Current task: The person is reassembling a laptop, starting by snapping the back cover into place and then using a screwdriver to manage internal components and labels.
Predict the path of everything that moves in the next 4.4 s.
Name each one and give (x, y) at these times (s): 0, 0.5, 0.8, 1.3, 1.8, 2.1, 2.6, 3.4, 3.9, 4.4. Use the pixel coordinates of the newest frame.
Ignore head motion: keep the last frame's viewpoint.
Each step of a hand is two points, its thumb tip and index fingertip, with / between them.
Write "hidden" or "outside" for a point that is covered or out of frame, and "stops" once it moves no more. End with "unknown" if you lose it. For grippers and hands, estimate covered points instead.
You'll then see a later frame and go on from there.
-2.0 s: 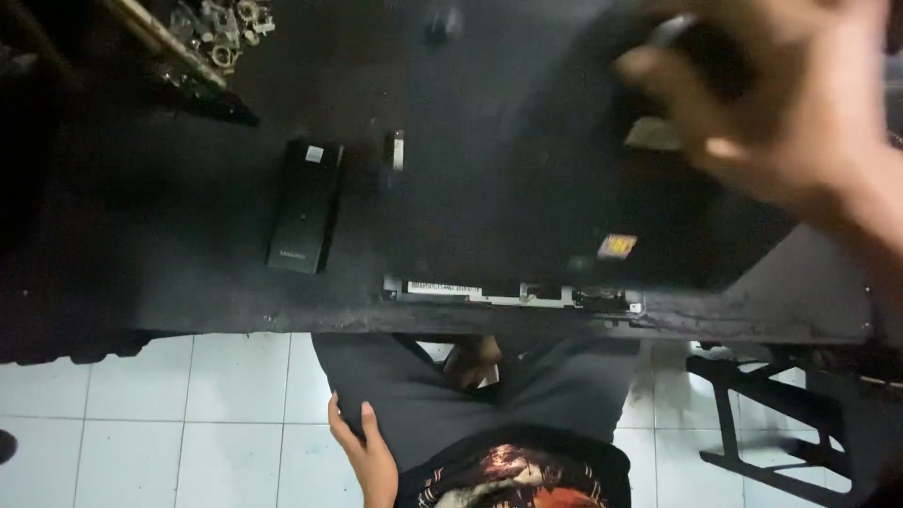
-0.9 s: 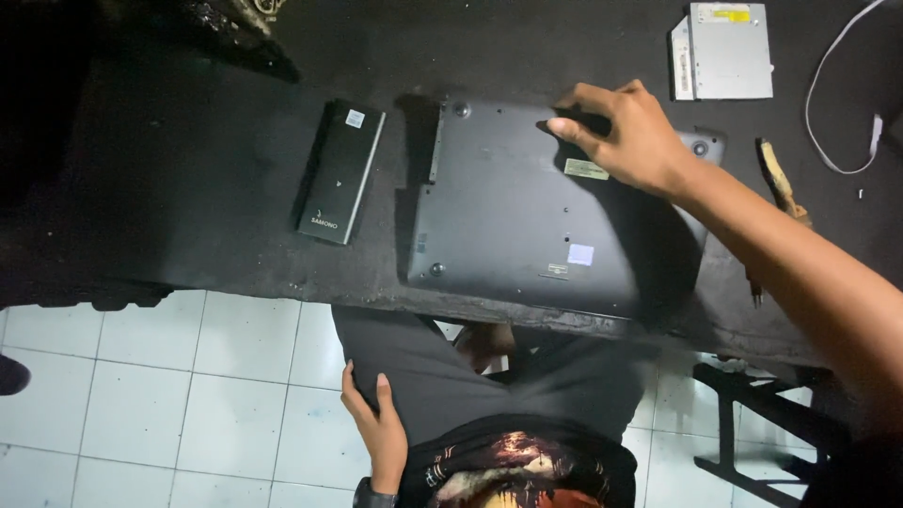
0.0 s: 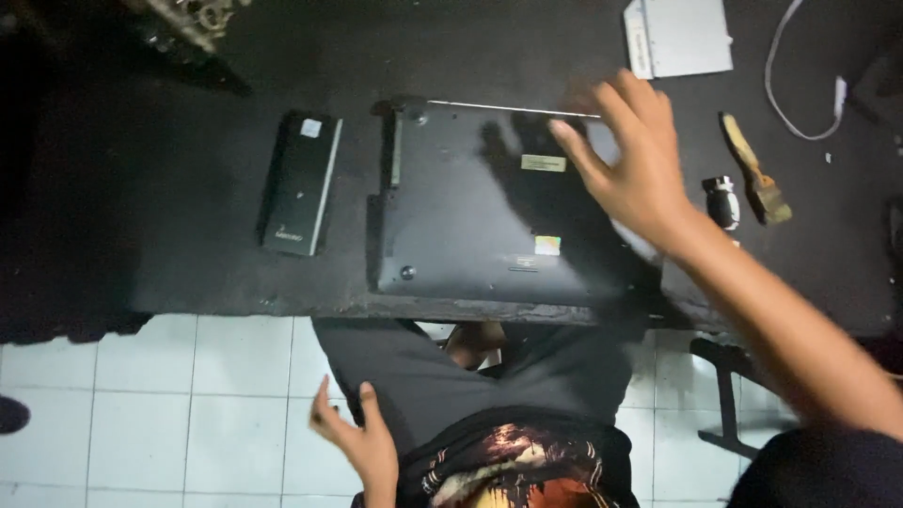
black laptop back cover: (522, 202) (531, 208) (533, 207) (529, 263) (522, 266) (521, 265) (522, 277) (518, 277) (528, 283) (525, 286)
laptop body: (522, 205) (527, 211) (528, 209) (525, 263) (518, 267) (517, 265) (519, 278) (514, 277) (524, 283) (522, 286)
left hand: (360, 386)/(331, 376) (395, 295)/(368, 256) (400, 289)/(380, 265) (405, 355)/(377, 326) (373, 348)/(387, 365) (379, 343)/(392, 353) (389, 375)/(395, 394) (396, 363)/(401, 337) (381, 366)/(394, 341) (380, 366)/(396, 342)
right hand: (551, 137)/(584, 131) (651, 297)/(669, 281) (656, 295)/(659, 286) (660, 349)/(659, 343) (645, 360)/(646, 382) (641, 358)/(641, 377) (561, 375)/(574, 409) (671, 365)/(650, 364) (693, 357)/(663, 337) (687, 198)/(702, 232)

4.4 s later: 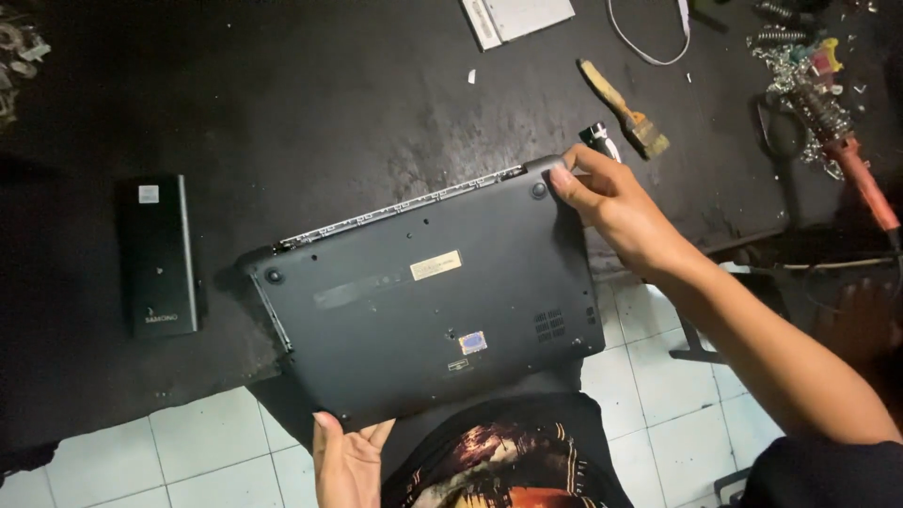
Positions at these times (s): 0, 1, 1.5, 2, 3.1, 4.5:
black laptop back cover: (432, 292) (437, 290) (444, 249) (441, 240) (410, 185) (411, 192)
laptop body: (432, 292) (437, 290) (444, 249) (441, 240) (410, 185) (411, 192)
black and white screwdriver: (601, 143) (601, 143) (601, 143) (601, 143) (601, 143) (578, 2)
left hand: (319, 414)/(334, 380) (307, 398)/(344, 377) (284, 404)/(315, 390) (392, 352)/(328, 285) (337, 154)/(261, 108) (376, 176)/(287, 105)
right hand: (552, 164)/(577, 193) (467, 392)/(426, 360) (467, 354)/(427, 314) (456, 344)/(422, 300) (380, 226)/(361, 183) (559, 12)/outside

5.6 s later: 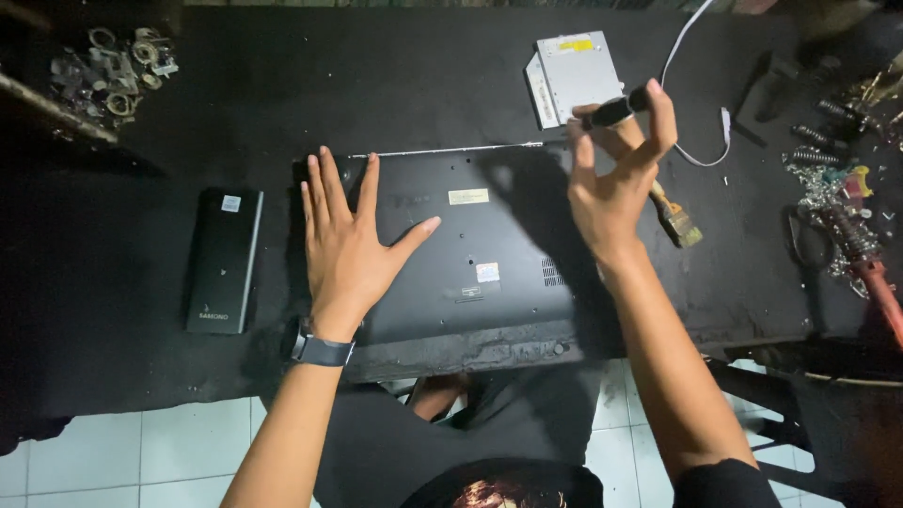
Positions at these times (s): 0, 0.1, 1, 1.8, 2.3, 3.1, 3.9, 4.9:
black and white screwdriver: (611, 111) (580, 95) (490, 127) (519, 218) (487, 250) (675, 221) (627, 228) (634, 221)
right hand: (569, 124)/(634, 83) (532, 121)/(621, 75) (464, 151)/(508, 93) (489, 237)/(549, 187) (468, 265)/(503, 227) (616, 233)/(722, 212) (599, 246)/(651, 214) (596, 241)/(659, 209)

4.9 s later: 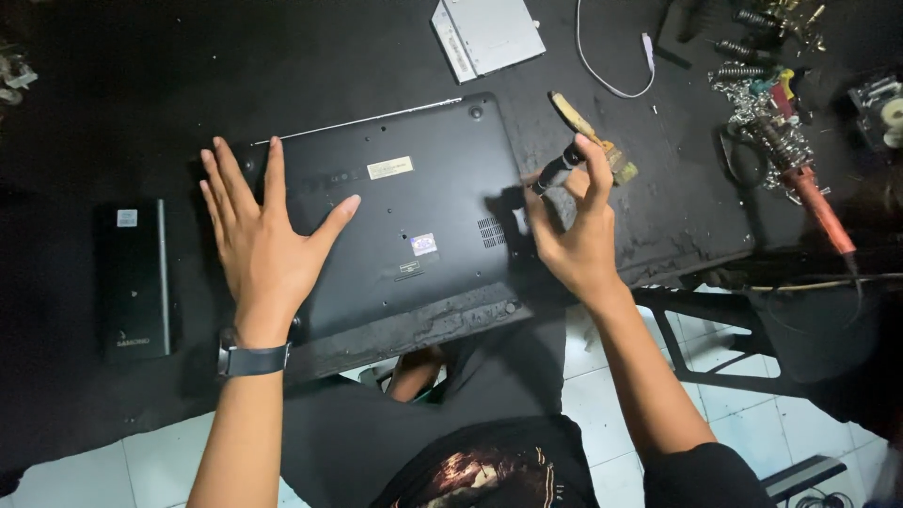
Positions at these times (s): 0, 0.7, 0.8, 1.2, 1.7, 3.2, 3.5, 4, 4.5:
black and white screwdriver: (557, 168) (603, 184) (609, 203) (565, 243) (556, 237) (497, 265) (497, 260) (408, 286) (372, 307)
right hand: (527, 196)/(577, 151) (556, 204)/(616, 161) (570, 216)/(654, 180) (547, 253)/(602, 223) (537, 254)/(578, 214) (481, 284)/(510, 249) (480, 281)/(509, 253) (397, 302)/(428, 271) (378, 311)/(366, 302)

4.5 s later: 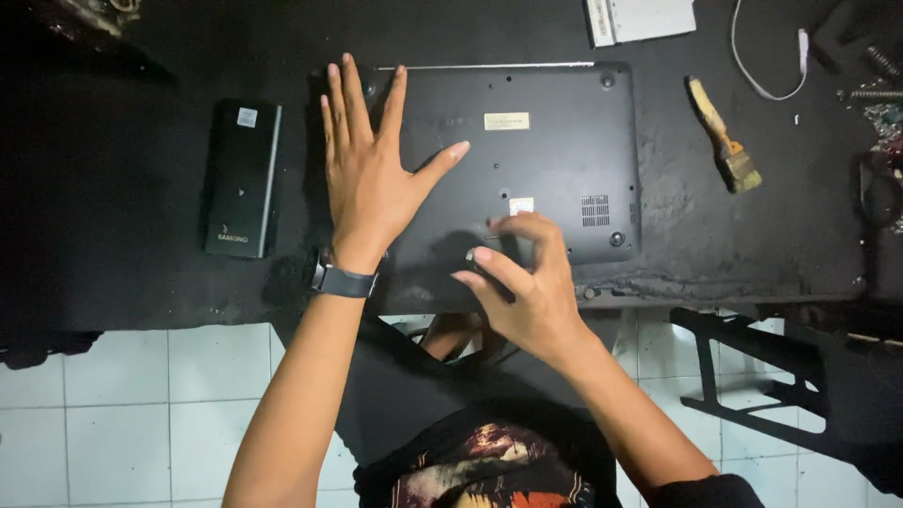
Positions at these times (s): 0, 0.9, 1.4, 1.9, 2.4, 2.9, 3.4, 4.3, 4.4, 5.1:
black and white screwdriver: (476, 257) (579, 169) (534, 180) (515, 185) (530, 184) (599, 104) (546, 24) (538, 21) outside (396, 30)
left hand: (463, 144)/(399, 63) (462, 144)/(396, 61) (476, 167)/(400, 63) (474, 166)/(397, 64) (471, 165)/(396, 62) (473, 168)/(396, 62) (470, 167)/(379, 69) (455, 166)/(368, 73) (454, 167)/(367, 74) (453, 164)/(373, 87)
right hand: (473, 262)/(480, 249) (538, 185)/(623, 141) (509, 194)/(557, 161) (498, 197)/(535, 162) (500, 188)/(526, 135) (526, 132)/(625, 61) (525, 48)/outside (500, 47)/outside (468, 35)/outside (385, 68)/outside

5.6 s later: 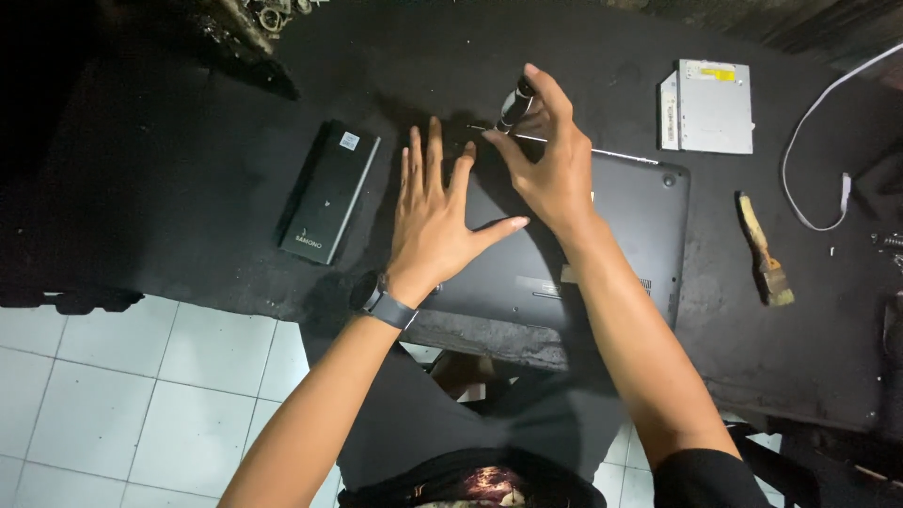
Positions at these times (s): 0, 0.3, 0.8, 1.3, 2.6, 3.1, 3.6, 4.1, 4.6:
black and white screwdriver: (515, 106) (501, 79) (459, 85) (465, 93) (447, 174) (435, 193) (429, 193) (435, 264) (418, 296)
left hand: (524, 223)/(470, 144) (521, 222)/(468, 140) (520, 218)/(465, 140) (520, 220)/(464, 148) (431, 272)/(450, 158) (433, 277)/(459, 157) (435, 276)/(458, 157) (424, 269)/(468, 148) (422, 268)/(471, 149)
right hand: (491, 137)/(528, 77) (481, 106)/(537, 42) (446, 116)/(476, 40) (452, 121)/(476, 54) (437, 198)/(462, 130) (420, 219)/(422, 175) (424, 217)/(418, 172) (432, 283)/(453, 237) (434, 294)/(402, 296)

